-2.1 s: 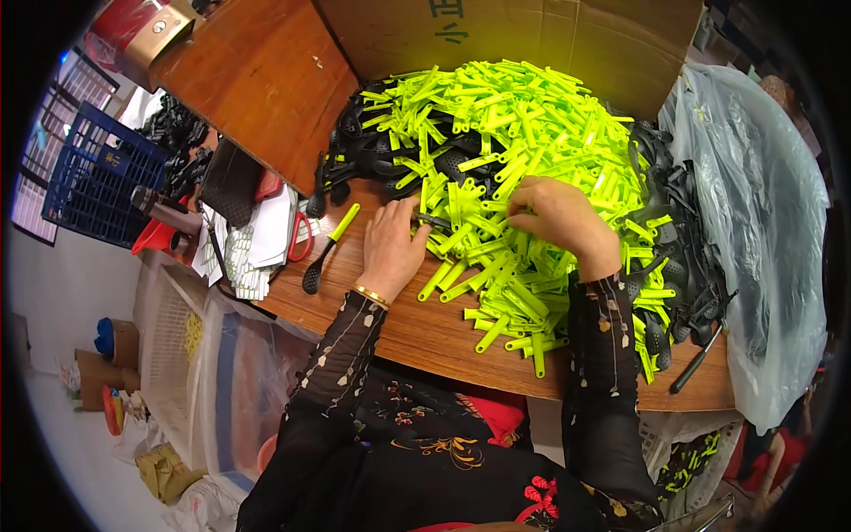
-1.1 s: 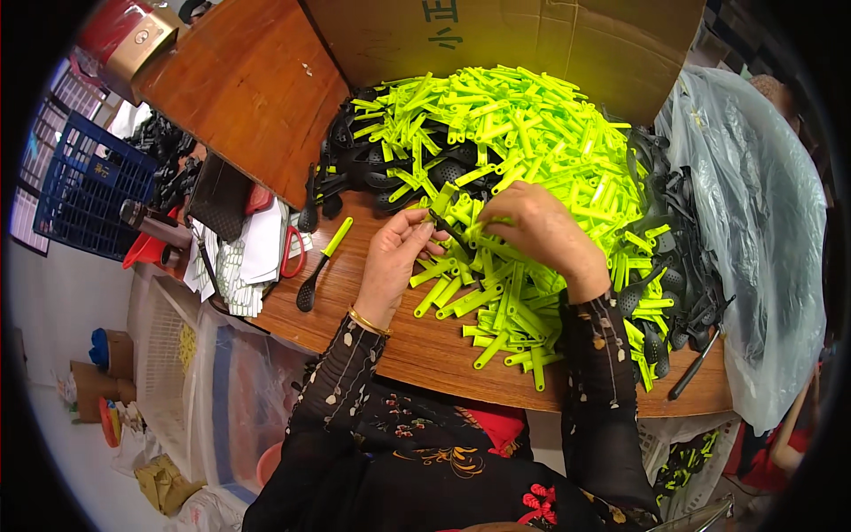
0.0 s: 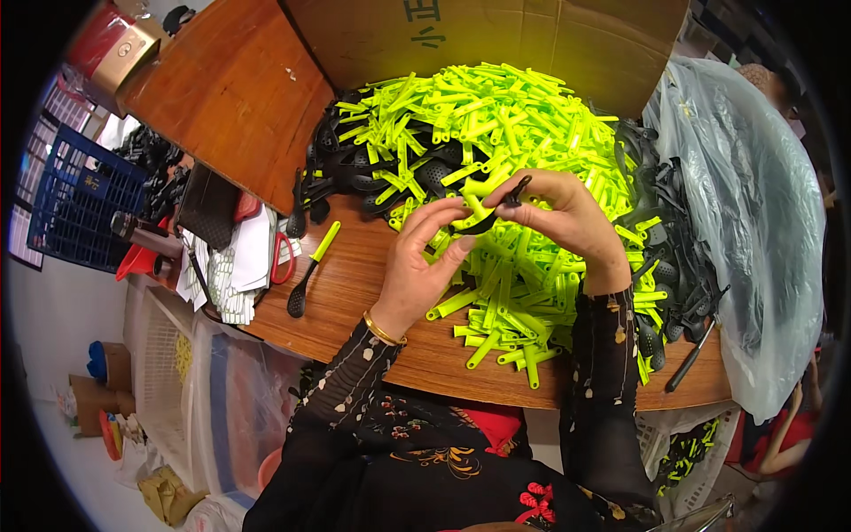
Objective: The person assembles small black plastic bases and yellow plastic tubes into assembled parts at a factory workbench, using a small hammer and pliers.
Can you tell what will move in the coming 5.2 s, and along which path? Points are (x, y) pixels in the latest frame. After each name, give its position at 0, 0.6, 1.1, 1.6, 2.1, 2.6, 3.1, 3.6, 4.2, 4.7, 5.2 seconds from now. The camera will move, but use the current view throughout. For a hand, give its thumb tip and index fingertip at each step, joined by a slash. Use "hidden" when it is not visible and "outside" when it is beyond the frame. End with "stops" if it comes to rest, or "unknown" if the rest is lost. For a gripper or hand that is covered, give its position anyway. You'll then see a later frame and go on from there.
black slotted spoon base: (488, 217) (465, 223) (462, 231) (443, 251) (446, 298) (448, 347) (457, 250) (459, 262) (470, 270) (474, 277) (473, 282)
yellow plastic handle half: (480, 209) (501, 193) (481, 219) (467, 225) (490, 231) (472, 251) (422, 179) (445, 186) (462, 197) (474, 195) (478, 196)
yellow plastic handle half: hidden hidden hidden hidden hidden hidden hidden hidden (509, 173) (478, 206) (481, 212)
left hand: (472, 239)/(466, 214) (467, 238)/(473, 207) (463, 243)/(471, 222) (469, 238)/(465, 227) (477, 254)/(469, 236) (455, 292)/(475, 282) (436, 198)/(442, 199) (452, 207)/(462, 197) (468, 221)/(473, 196) (477, 227)/(489, 201) (479, 233)/(490, 204)
right hand: (500, 208)/(489, 204) (510, 200)/(508, 185) (501, 216)/(499, 202) (486, 217)/(487, 204) (467, 247)/(469, 234) (496, 245)/(478, 213) (534, 200)/(535, 195) (502, 203)/(495, 198) (517, 183)/(524, 175) (496, 188)/(502, 180) (493, 190)/(498, 186)

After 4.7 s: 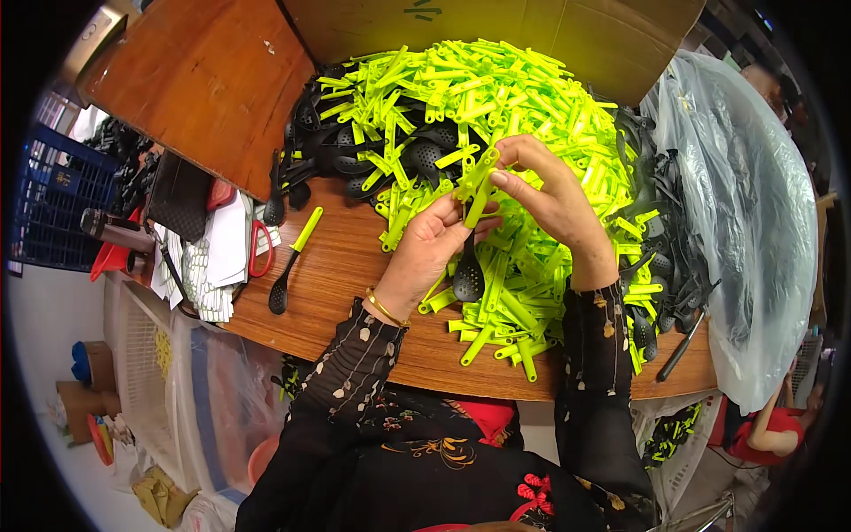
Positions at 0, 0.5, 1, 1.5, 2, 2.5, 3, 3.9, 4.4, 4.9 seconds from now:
black slotted spoon base: (468, 269) (468, 274) (474, 279) (462, 276) (455, 260) (388, 241) (357, 257) (302, 288) stops
yellow plastic handle half: (480, 197) (482, 202) (489, 204) (476, 197) (456, 186) (423, 212) (380, 216) (311, 223) stops
black slotted spoon base: hidden hidden hidden hidden (430, 157) (430, 157) (430, 157) (459, 162) (503, 182) (500, 185)
yellow plastic handle half: hidden hidden hidden hidden hidden hidden hidden (631, 124) (519, 141) (518, 145)
left hand: (474, 217)/(485, 188) (475, 222)/(486, 191) (477, 232)/(495, 199) (475, 221)/(489, 203) (457, 215)/(463, 193) (419, 230)/(423, 217) (339, 226)/(324, 189) (439, 165)/(450, 142) (500, 196)/(517, 190) (498, 197)/(512, 195)
right hand: (496, 176)/(502, 167) (492, 178)/(497, 173) (499, 179)/(505, 176) (483, 181)/(491, 163) (455, 182)/(447, 178) (440, 207)/(426, 191) (528, 176)/(512, 171) (623, 120)/(612, 101) (526, 136)/(512, 116) (535, 135)/(514, 121)

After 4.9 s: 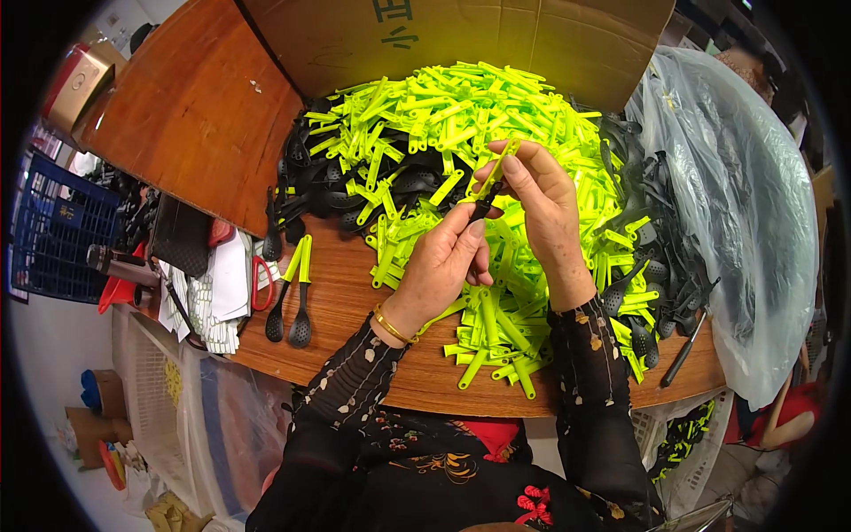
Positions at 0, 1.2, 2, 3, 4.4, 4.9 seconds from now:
black slotted spoon base: (481, 210) (486, 211) (479, 211) (468, 235) (446, 255) (421, 233)
yellow plastic handle half: (497, 168) (502, 173) (507, 174) (479, 185) (461, 171) (393, 164)
left hand: (481, 222)/(497, 218) (484, 221)/(503, 218) (476, 222)/(483, 211) (476, 219)/(478, 197) (457, 206)/(465, 199) (404, 181)/(414, 170)
right hand: (512, 156)/(492, 144) (515, 162)/(498, 151) (520, 166)/(506, 150) (488, 169)/(473, 177) (491, 171)/(479, 156) (517, 200)/(516, 193)

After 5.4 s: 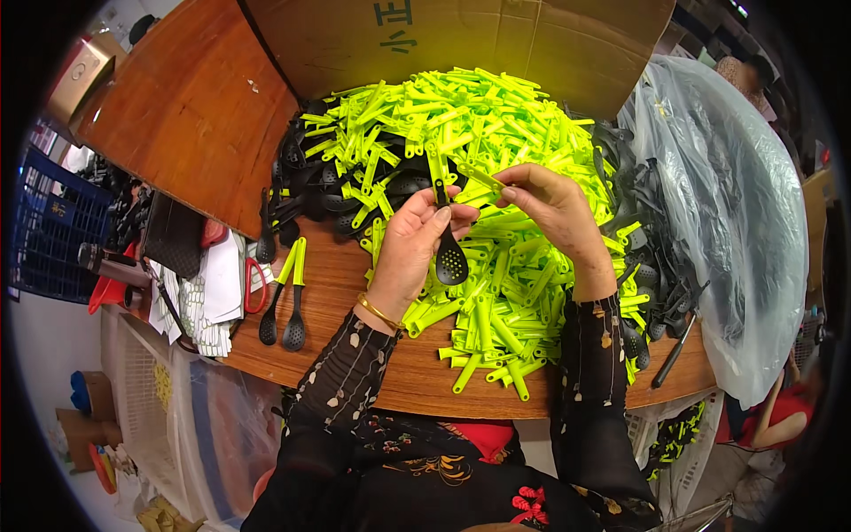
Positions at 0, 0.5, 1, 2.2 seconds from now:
black slotted spoon base: (448, 251) (392, 209) (408, 215) (424, 226)
yellow plastic handle half: (435, 168) (331, 155) (354, 155) (382, 155)
yellow plastic handle half: (485, 180) (461, 278) hidden hidden
left hand: (445, 204)/(456, 190) (359, 172)/(360, 157) (380, 176)/(383, 161) (404, 183)/(409, 167)
right hand: (504, 191)/(499, 180) (484, 264)/(475, 259) (495, 243)/(484, 235) (508, 238)/(502, 229)

